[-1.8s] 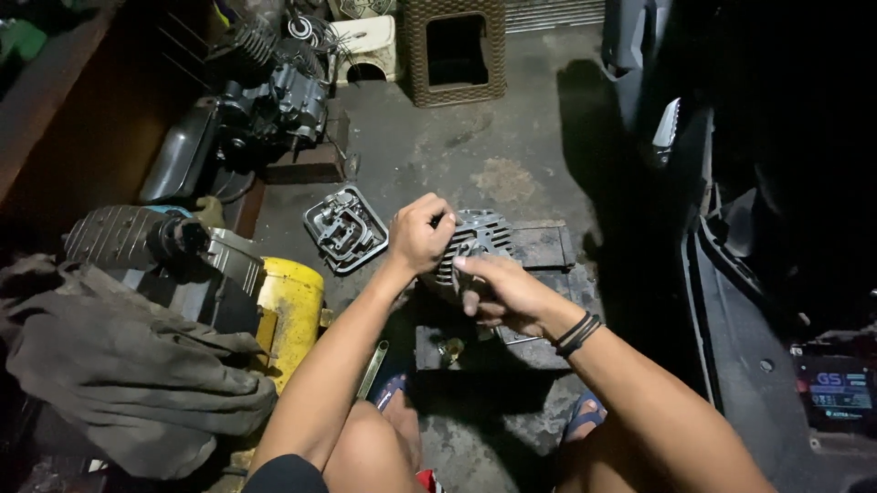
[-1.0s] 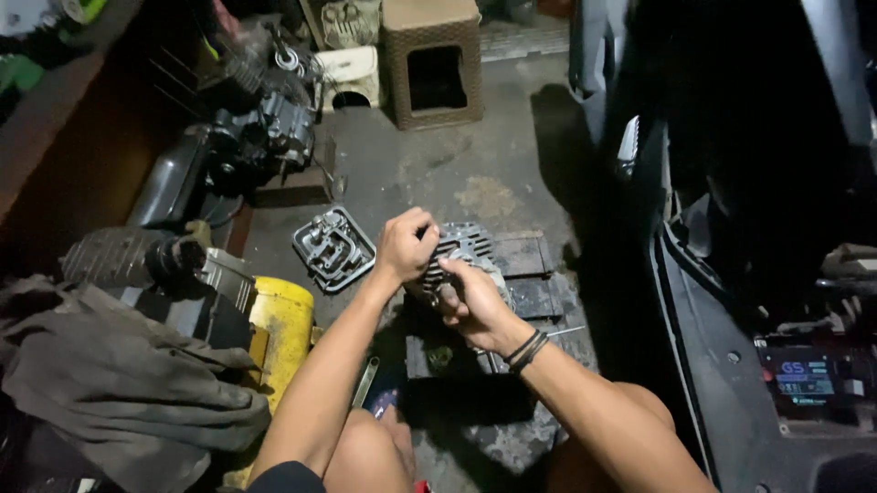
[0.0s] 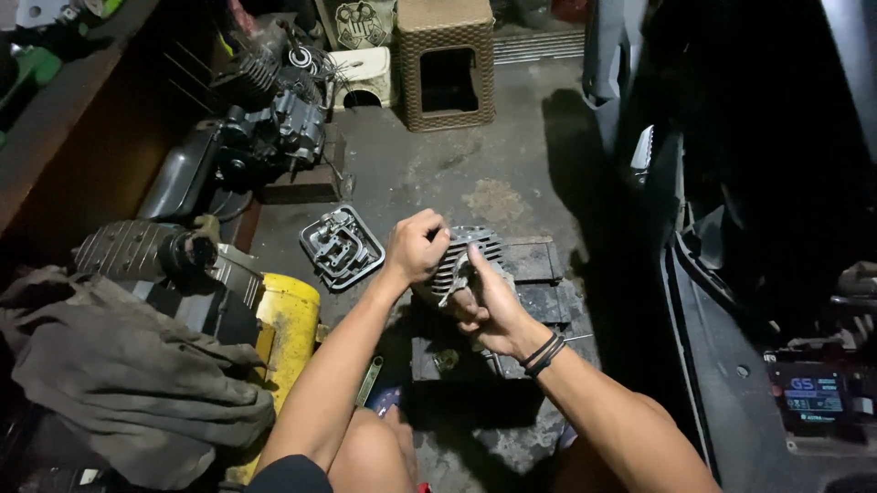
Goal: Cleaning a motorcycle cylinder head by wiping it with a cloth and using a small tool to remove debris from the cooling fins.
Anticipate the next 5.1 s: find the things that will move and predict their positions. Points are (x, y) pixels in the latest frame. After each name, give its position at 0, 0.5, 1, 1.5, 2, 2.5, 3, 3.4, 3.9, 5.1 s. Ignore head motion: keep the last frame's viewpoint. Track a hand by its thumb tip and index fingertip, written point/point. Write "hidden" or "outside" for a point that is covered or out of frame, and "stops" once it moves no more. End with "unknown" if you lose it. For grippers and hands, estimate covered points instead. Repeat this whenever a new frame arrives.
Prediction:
small grey cleaning cloth: (456, 290) (473, 313) (453, 293) (453, 285) (456, 292) (460, 301) (467, 294) (458, 289) stops
right hand: (475, 244)/(452, 270) (484, 261)/(470, 287) (447, 271)/(451, 285) (453, 256)/(456, 270) (458, 253)/(460, 271) (451, 268)/(466, 295) (450, 323)/(475, 314) (452, 312)/(480, 298) (457, 304)/(490, 290) (463, 311)/(498, 301)

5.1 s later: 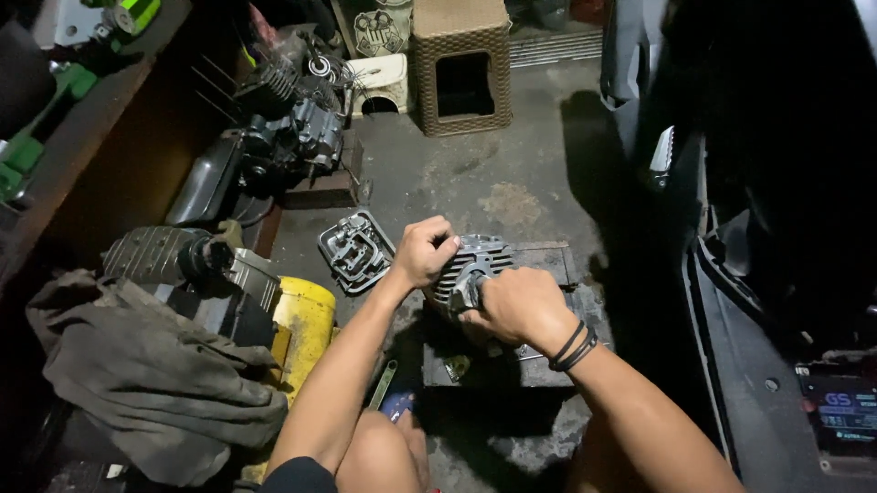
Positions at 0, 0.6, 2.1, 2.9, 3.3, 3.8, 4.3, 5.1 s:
right hand: (471, 315)/(507, 306) (455, 309)/(498, 303) (448, 316)/(501, 307) (457, 307)/(498, 305) (454, 308)/(498, 304) (467, 312)/(507, 316) (458, 324)/(507, 316) (472, 295)/(496, 303)

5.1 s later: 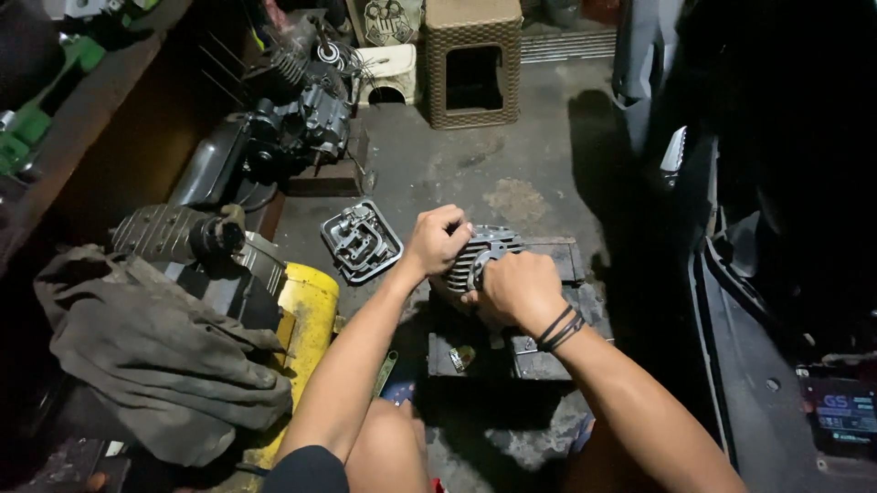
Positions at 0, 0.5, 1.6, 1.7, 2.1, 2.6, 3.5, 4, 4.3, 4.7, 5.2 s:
right hand: (484, 283)/(507, 292) (504, 292)/(517, 307) (492, 283)/(506, 300) (486, 287)/(507, 295) (471, 293)/(509, 291) (472, 292)/(505, 284) (467, 294)/(507, 288) (467, 292)/(504, 279) (474, 298)/(510, 292) (477, 296)/(511, 294) (471, 293)/(503, 278)

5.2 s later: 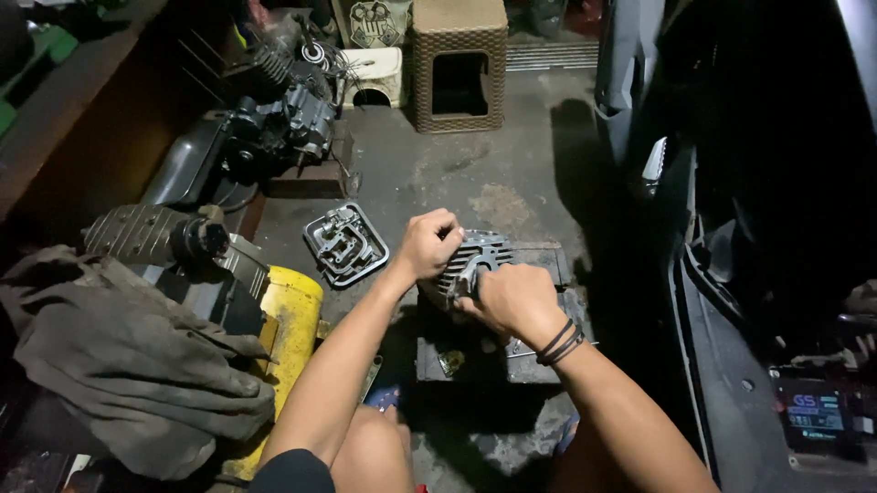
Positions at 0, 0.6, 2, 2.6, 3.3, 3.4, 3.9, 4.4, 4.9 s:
right hand: (465, 300)/(496, 285) (462, 306)/(504, 306) (460, 301)/(493, 292) (453, 311)/(499, 292) (455, 313)/(499, 292) (471, 313)/(505, 298) (471, 303)/(507, 292) (472, 312)/(507, 298) (453, 306)/(466, 312)

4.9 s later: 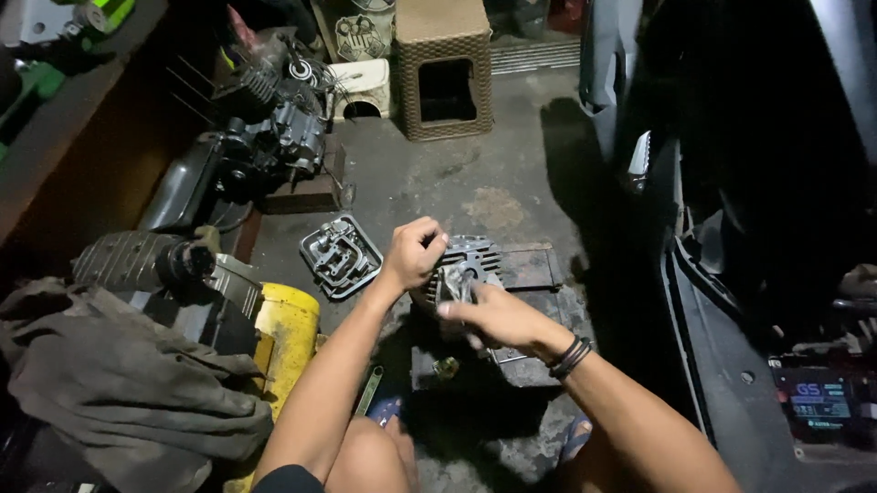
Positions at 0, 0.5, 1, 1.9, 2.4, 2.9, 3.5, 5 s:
small grey cleaning cloth: (454, 289) (442, 299) (442, 301) (461, 319) (466, 326) (449, 314) stops
right hand: (439, 311)/(454, 317) (445, 266)/(449, 282) (443, 270)/(452, 284) (454, 293)/(467, 300) (458, 297)/(469, 305) (442, 288)/(456, 293) stops

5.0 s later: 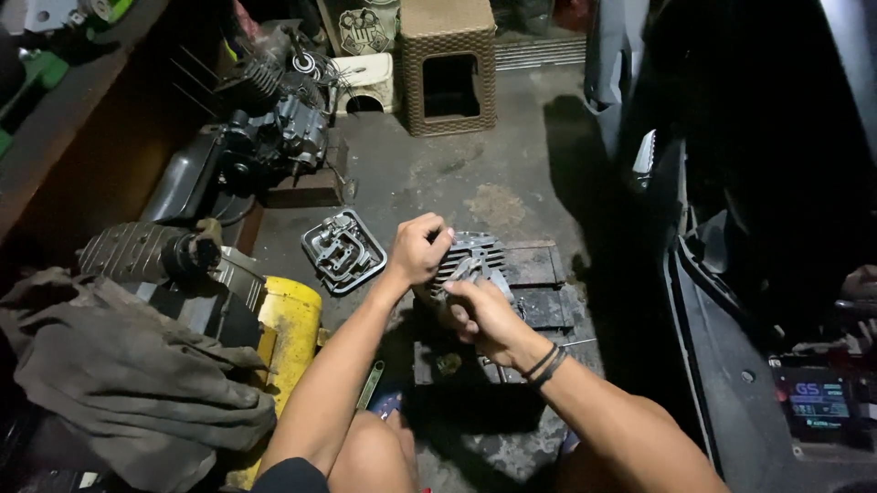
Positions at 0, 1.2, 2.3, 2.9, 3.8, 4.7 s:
small grey cleaning cloth: (456, 310) (455, 306) (461, 289) (461, 283) (462, 280) (444, 298)
right hand: (450, 285)/(463, 290) (445, 281)/(457, 296) (450, 313)/(461, 307) (445, 297)/(453, 294) (448, 292)/(458, 295) (445, 269)/(448, 287)

